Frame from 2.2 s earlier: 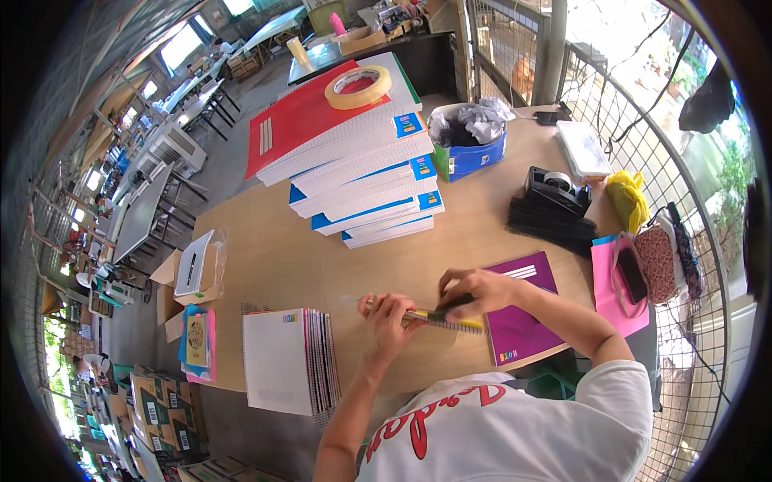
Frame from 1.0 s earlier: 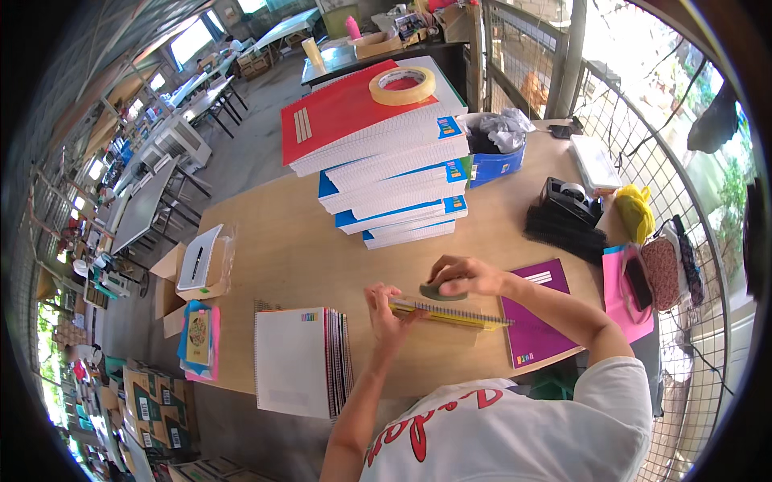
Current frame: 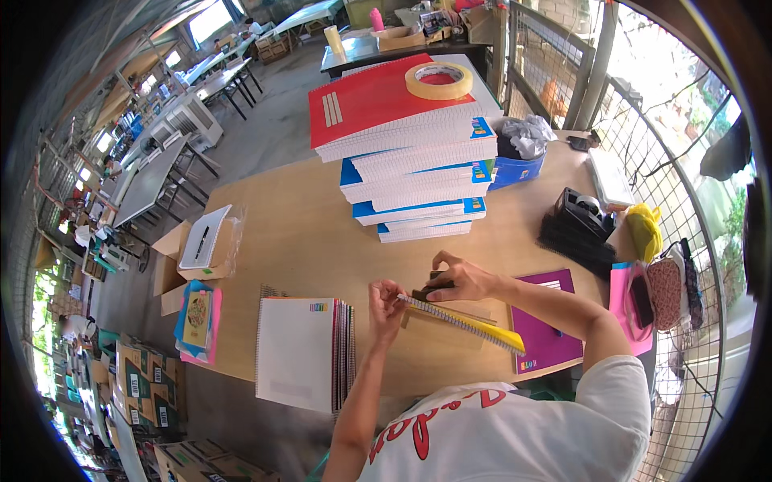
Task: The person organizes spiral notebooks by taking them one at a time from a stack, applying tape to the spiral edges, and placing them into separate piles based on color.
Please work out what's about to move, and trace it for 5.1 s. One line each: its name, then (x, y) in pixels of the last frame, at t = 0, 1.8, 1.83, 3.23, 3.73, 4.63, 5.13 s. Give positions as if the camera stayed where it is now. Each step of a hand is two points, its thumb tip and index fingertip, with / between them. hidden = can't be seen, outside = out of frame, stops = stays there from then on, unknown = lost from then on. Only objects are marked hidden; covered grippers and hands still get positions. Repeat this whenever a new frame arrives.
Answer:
yellow spiral notebook: (466, 324) (467, 321) (466, 321) (268, 375) (293, 361) (304, 356) (304, 356)
red notebook: (379, 100) (379, 100) (379, 100) (379, 100) (379, 100) (384, 90) (394, 86)
blue-handled pliers: (556, 330) (408, 255) (408, 256) (547, 268) (537, 302) stops
left hand: (411, 300)/(392, 287) (419, 298)/(405, 271) (419, 298)/(405, 270) (276, 277)/(273, 276) (330, 300)/(330, 296) (348, 94)/(336, 97) (343, 92)/(332, 88)
right hand: (432, 299)/(426, 287) (420, 285)/(419, 282) (420, 286)/(420, 283) (544, 276)/(547, 263) (534, 308)/(541, 291) (437, 97)/(442, 83) (445, 86)/(450, 74)

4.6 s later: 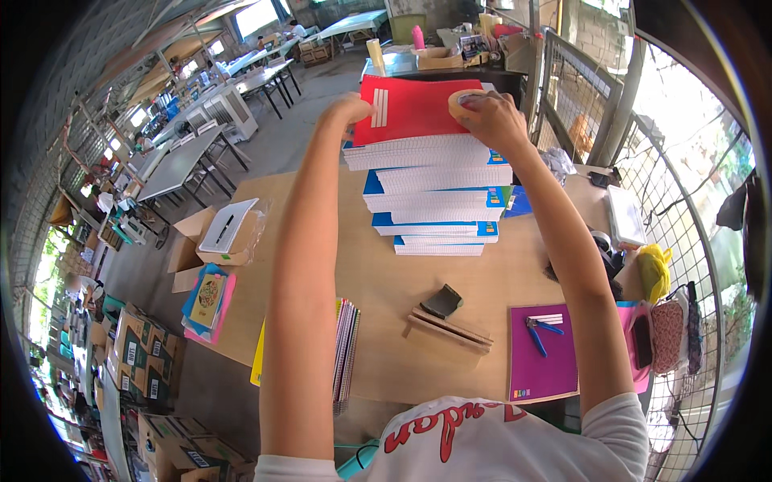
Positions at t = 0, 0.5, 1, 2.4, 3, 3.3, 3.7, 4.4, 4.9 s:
red notebook: (417, 110) (426, 107) (394, 175) (456, 327) (449, 318) stops
black spiral binding coil: hidden hidden hidden hidden hidden hidden (579, 277) (540, 311) (523, 327)
left hand: (385, 108)/(374, 109) (381, 106)/(371, 101) (305, 212)/(287, 185) (412, 320)/(413, 299) (488, 327)/(493, 303) (508, 321)/(504, 309) (511, 314)/(504, 307) (496, 319)/(499, 312) (499, 329)/(501, 322)
right hand: (466, 121)/(472, 109) (474, 112)/(479, 101) (493, 200)/(491, 187) (483, 355)/(495, 336) (534, 308)/(534, 295) (561, 289)/(562, 288) (573, 276)/(572, 271) (525, 309)/(520, 304) (522, 327)/(520, 323)

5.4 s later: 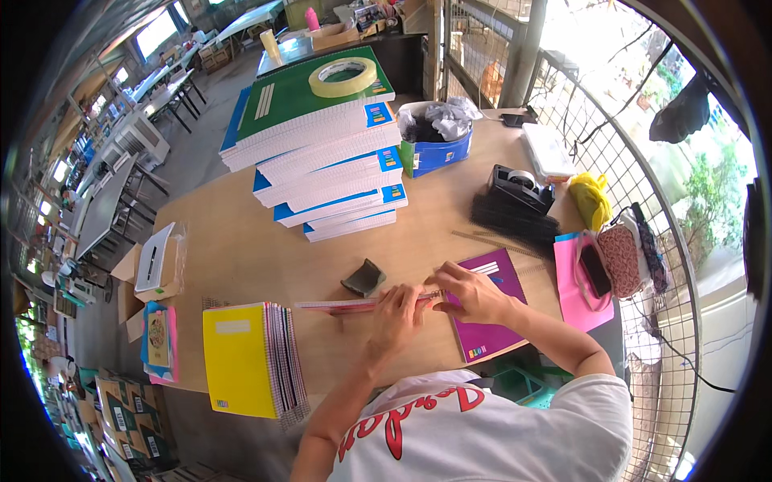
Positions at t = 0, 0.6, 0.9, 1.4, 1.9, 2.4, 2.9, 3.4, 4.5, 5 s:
red notebook: (362, 305) (371, 308) (362, 307) (366, 305) (371, 302) (376, 302) (377, 305) (379, 300) stops
dark green rubber pad: (363, 278) (362, 278) (457, 269) (441, 268) (427, 286) (412, 271) (390, 295) (387, 277) (337, 275) (358, 270)
black spiral binding coil: (442, 295) (441, 296) (441, 296) (449, 289) (431, 299) (415, 296) (403, 310) (394, 301) (384, 293) (382, 293)
left hand: (424, 300)/(423, 291) (450, 311)/(443, 303) (428, 303)/(417, 299) (426, 303)/(413, 293) (430, 301)/(405, 269) (395, 305)/(368, 292) (367, 302)/(327, 293) (366, 300)/(329, 284) (348, 292)/(318, 273) (328, 292)/(319, 283)
right hand: (438, 303)/(433, 290) (370, 295)/(367, 267) (458, 268)/(446, 274) (450, 273)/(436, 273) (436, 274)/(425, 271) (420, 279)/(410, 273) (402, 289)/(391, 286) (394, 286)/(383, 280) (351, 275)/(352, 275) (425, 279)/(428, 248)

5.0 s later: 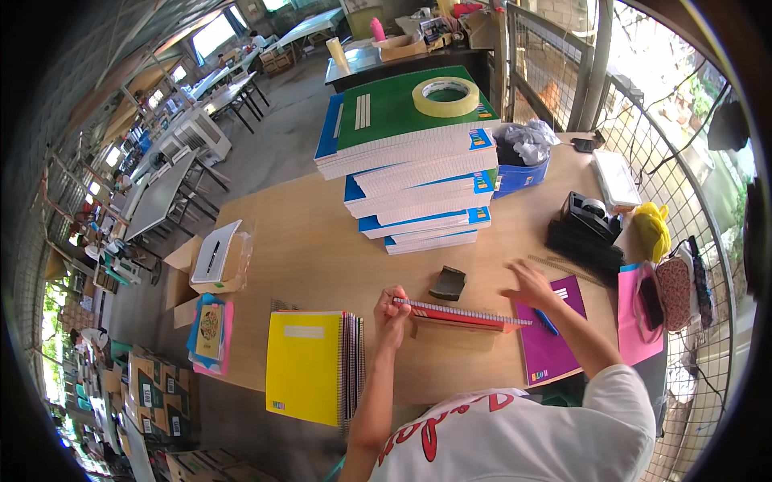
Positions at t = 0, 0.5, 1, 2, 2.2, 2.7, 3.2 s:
red notebook: (458, 317) (467, 316) (467, 317) (283, 361) (304, 368) stops
blue-handled pliers: (544, 319) (473, 262) (391, 260) (526, 291) (524, 292) (531, 299) (531, 299)
left hand: (409, 308)/(400, 298) (409, 303)/(400, 288) (412, 302)/(397, 277) (236, 353)/(233, 343) (264, 364)/(258, 355) (287, 254)/(275, 241) (354, 131)/(333, 129)
right hand: (497, 301)/(503, 270) (481, 277)/(477, 251) (412, 291)/(408, 291) (523, 300)/(527, 285) (524, 300)/(529, 285) (505, 206)/(506, 186) (426, 117)/(435, 104)

